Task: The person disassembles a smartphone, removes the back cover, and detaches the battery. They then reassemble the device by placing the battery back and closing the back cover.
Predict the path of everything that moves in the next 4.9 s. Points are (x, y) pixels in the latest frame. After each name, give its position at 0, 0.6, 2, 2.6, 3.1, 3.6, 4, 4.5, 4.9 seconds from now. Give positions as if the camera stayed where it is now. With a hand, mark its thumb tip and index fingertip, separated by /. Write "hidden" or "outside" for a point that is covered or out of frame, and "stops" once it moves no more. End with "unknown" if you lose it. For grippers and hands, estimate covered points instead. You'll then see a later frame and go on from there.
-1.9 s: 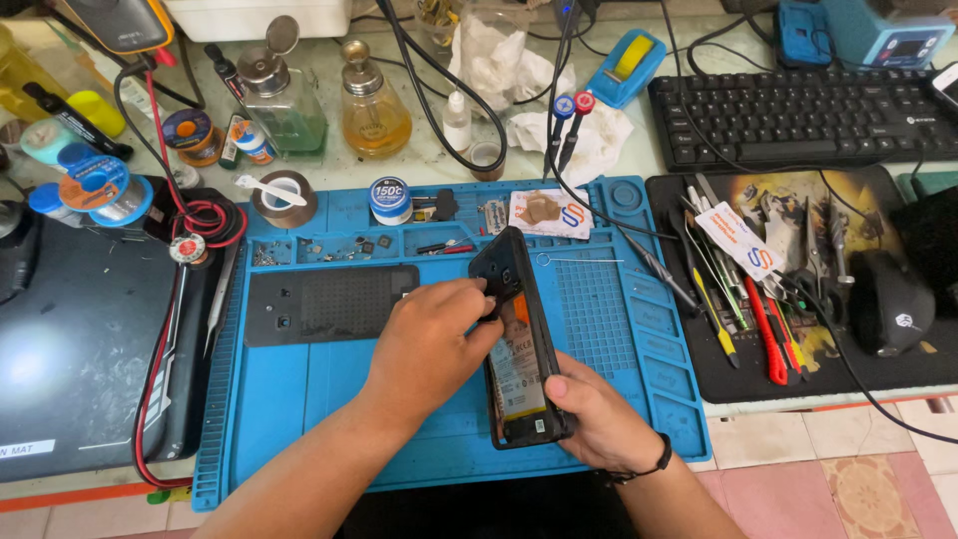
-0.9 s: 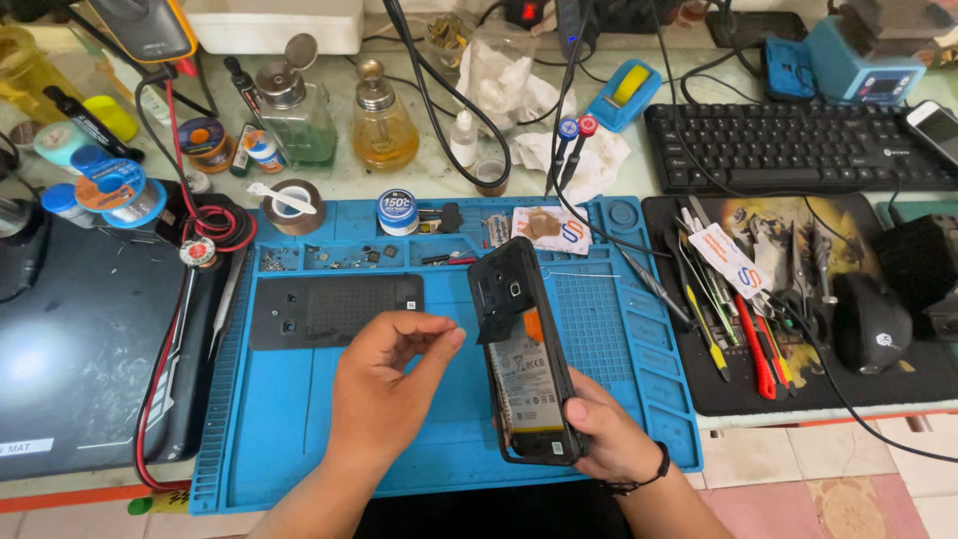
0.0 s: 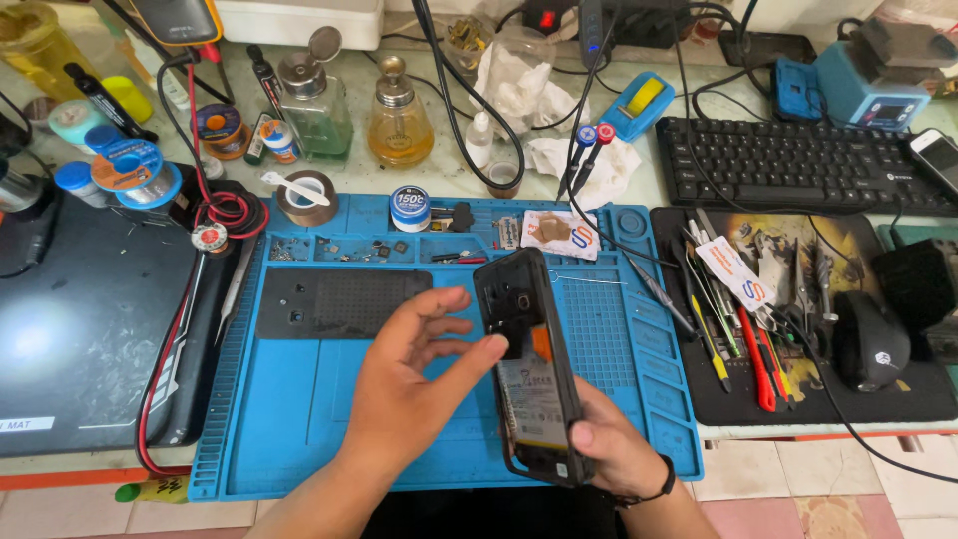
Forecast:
smartphone with exposed battery: (531, 370) (503, 378) hidden hidden (488, 320) (513, 337) (525, 337) (537, 340) (535, 337)
left hand: (497, 352)/(461, 290) (505, 417)/(465, 277) unknown
right hand: (581, 424)/(519, 373) (530, 469)/(511, 382) unknown

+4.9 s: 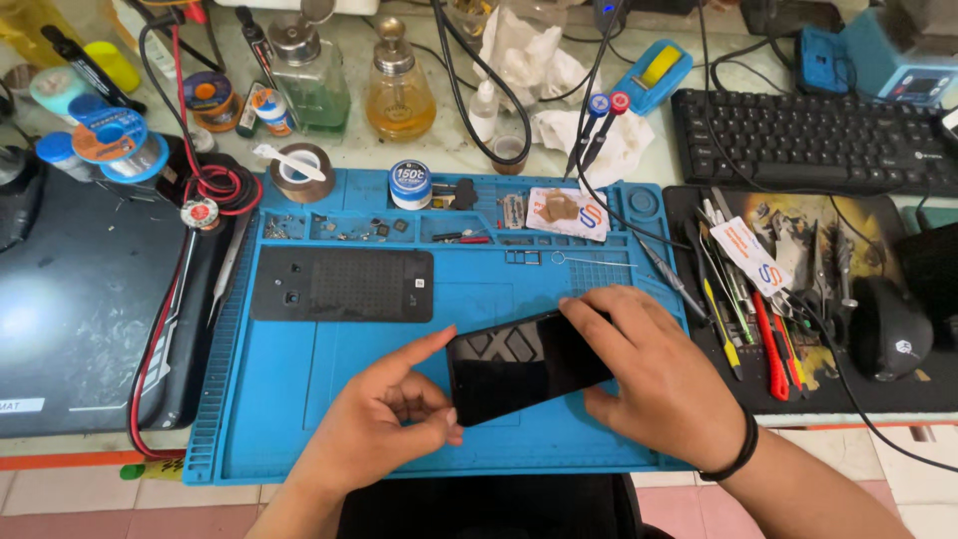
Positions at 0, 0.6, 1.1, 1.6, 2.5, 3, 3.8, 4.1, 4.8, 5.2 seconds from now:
smartphone with exposed battery: (527, 367) (524, 375) (521, 372) (517, 370) (520, 372) (523, 373) (521, 373) (522, 384) (516, 382) (541, 347)
left hand: (448, 425)/(450, 337) (447, 404)/(457, 350) (444, 395)/(454, 374) (448, 392)/(451, 383) (456, 408)/(483, 376) (464, 405)/(469, 378) (470, 403)/(461, 389) (472, 414)/(464, 394) (464, 411)/(462, 394) (426, 333)/(439, 284)
right hand: (593, 391)/(566, 304) (590, 394)/(560, 316) (596, 373)/(563, 310) (593, 367)/(558, 309) (579, 343)/(555, 309) (577, 342)/(553, 312) (577, 352)/(550, 319) (584, 371)/(556, 327) (579, 355)/(552, 320) (580, 409)/(586, 315)

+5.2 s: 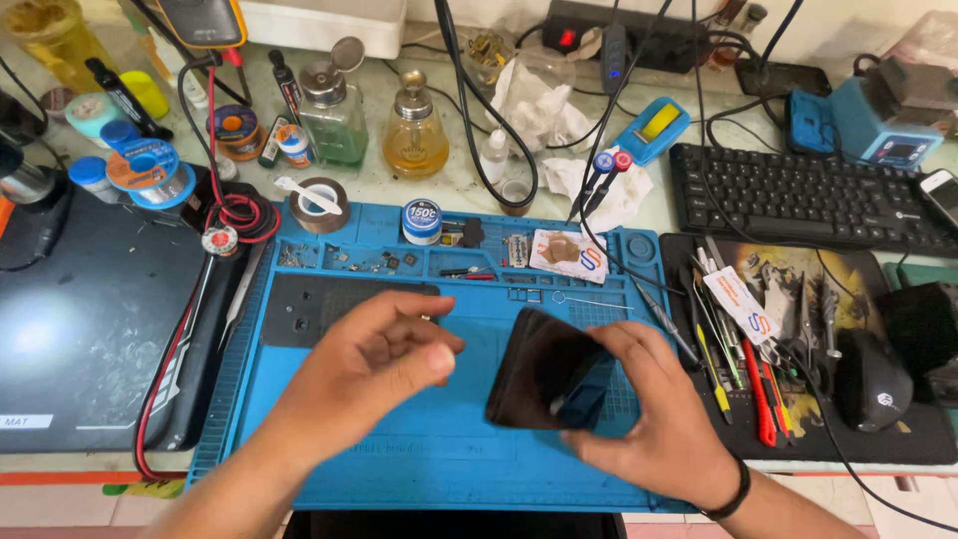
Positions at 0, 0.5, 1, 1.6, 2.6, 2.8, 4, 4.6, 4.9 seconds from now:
smartphone with exposed battery: (548, 374) (602, 379) (596, 374) (579, 392) (528, 346) (511, 324) (537, 338) (541, 346) (539, 349)
black phone midframe: hidden (602, 367) (595, 362) (577, 381) hidden hidden hidden hidden hidden
left hand: (446, 356)/(456, 309) (564, 393)/(558, 346) (560, 381)/(554, 367) (578, 389)/(595, 393) (550, 395)/(500, 281) (549, 392)/(509, 288) (560, 419)/(503, 296) (548, 425)/(499, 300) (535, 424)/(494, 303)
right hand: (582, 437)/(592, 346) (670, 430)/(580, 385) (660, 404)/(565, 378) (646, 416)/(549, 406) (536, 452)/(551, 387) (543, 437)/(544, 388) (581, 373)/(590, 342) (582, 387)/(614, 302) (589, 379)/(614, 313)

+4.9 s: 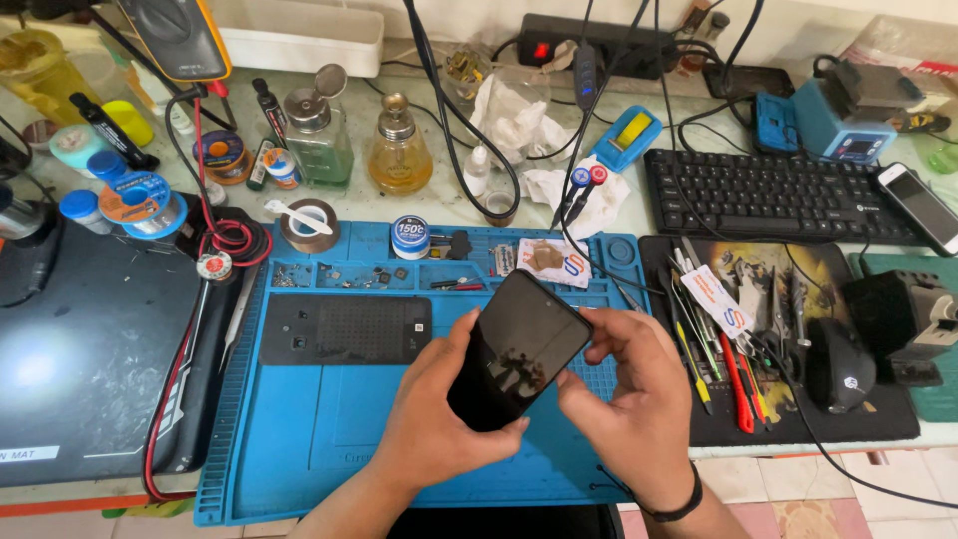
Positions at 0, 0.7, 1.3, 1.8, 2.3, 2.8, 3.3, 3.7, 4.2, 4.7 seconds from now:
smartphone with exposed battery: (516, 353) (501, 336) (481, 342) (454, 342) (470, 352) (473, 353) (472, 356) (473, 359) (475, 359) (411, 392)
black phone midframe: hidden (548, 346) (528, 344) (531, 344) (590, 336) (582, 343) stops
left hand: (517, 425)/(473, 312) (513, 405)/(483, 295) (499, 390)/(480, 299) (445, 364)/(491, 338) (464, 368)/(489, 348) (474, 365)/(484, 340) (474, 366)/(483, 341) (474, 368)/(483, 344) (476, 370)/(487, 350) (406, 401)/(422, 373)
right hand: (565, 379)/(585, 316) (577, 333)/(579, 301) (546, 373)/(552, 325) (565, 373)/(565, 350) (623, 360)/(623, 340) (615, 367)/(613, 348) (610, 367)/(610, 348) (611, 369)/(608, 350) (609, 369)/(609, 350) (609, 360)/(610, 340)

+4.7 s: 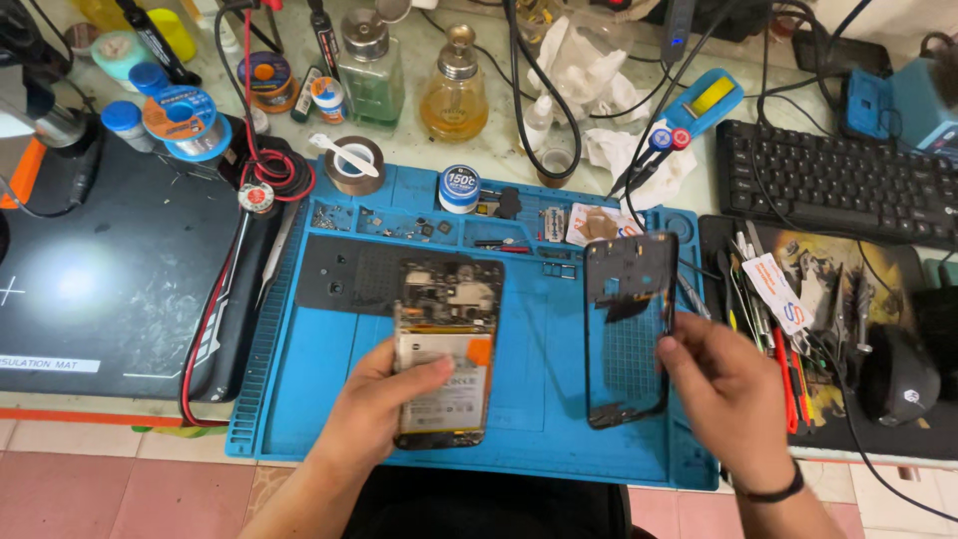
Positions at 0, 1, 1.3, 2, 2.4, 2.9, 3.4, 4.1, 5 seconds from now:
smartphone with exposed battery: (446, 353) (379, 350) (381, 351) (389, 361) (391, 359) (393, 362) (416, 382) (424, 393) (426, 389)
black phone midframe: (627, 326) (309, 274) (301, 275) (313, 276) (319, 277) (321, 272) (336, 231) (335, 279) (317, 262)
black phone back cover: (356, 275) (356, 275) (356, 275) (316, 283) (319, 283) (317, 280) (350, 242) (344, 298) (313, 293)
left hand: (442, 363)/(458, 335) (373, 359)/(391, 327) (374, 359)/(392, 328) (383, 370)/(403, 337) (384, 369)/(403, 337) (385, 374)/(403, 337) (404, 393)/(427, 360) (412, 409)/(440, 382) (412, 404)/(438, 376)
right hand: (663, 346)/(666, 324) (376, 251)/(382, 244) (411, 291)/(401, 255) (381, 302)/(366, 252) (387, 282)/(392, 250) (381, 269)/(399, 234) (397, 235)/(395, 234) (372, 283)/(378, 279) (354, 283)/(356, 282)

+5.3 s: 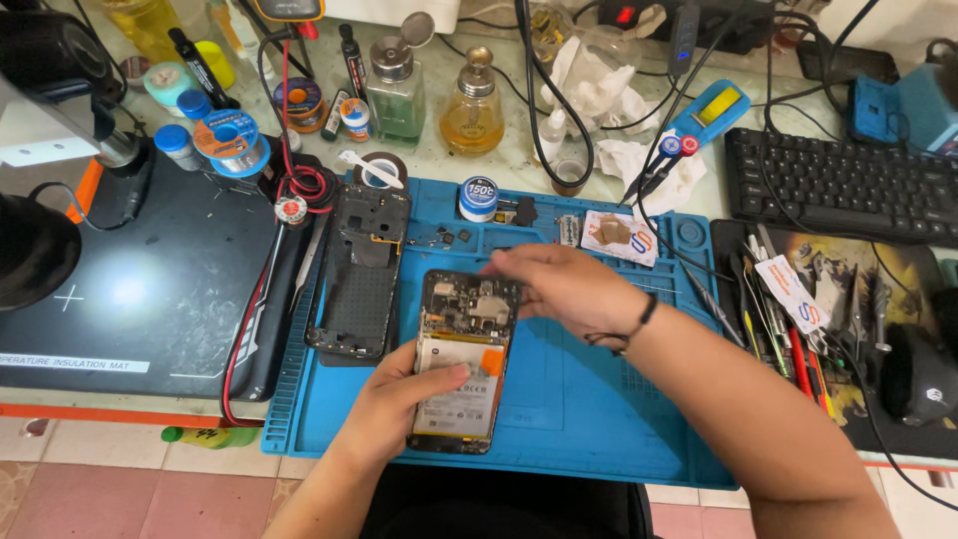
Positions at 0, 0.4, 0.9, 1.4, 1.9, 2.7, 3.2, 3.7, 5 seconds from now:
smartphone with exposed battery: (461, 362) (535, 273) (539, 276) (538, 262) (546, 260) (536, 287) (536, 284) (541, 287) (558, 283)
left hand: (457, 368)/(474, 345) (536, 283)/(540, 265) (537, 284)/(542, 269) (544, 279)/(545, 255) (553, 276)/(553, 257) (545, 291)/(550, 274) (542, 293)/(546, 272) (547, 298)/(555, 279) (545, 295)/(554, 261)
right hand: (504, 260)/(490, 275) (574, 313)/(562, 293) (559, 365)/(558, 331) (559, 443)/(558, 413) (486, 417)/(483, 392) (498, 376)/(498, 354) (583, 272)/(598, 237) (571, 302)/(568, 284) (593, 284)/(585, 270)

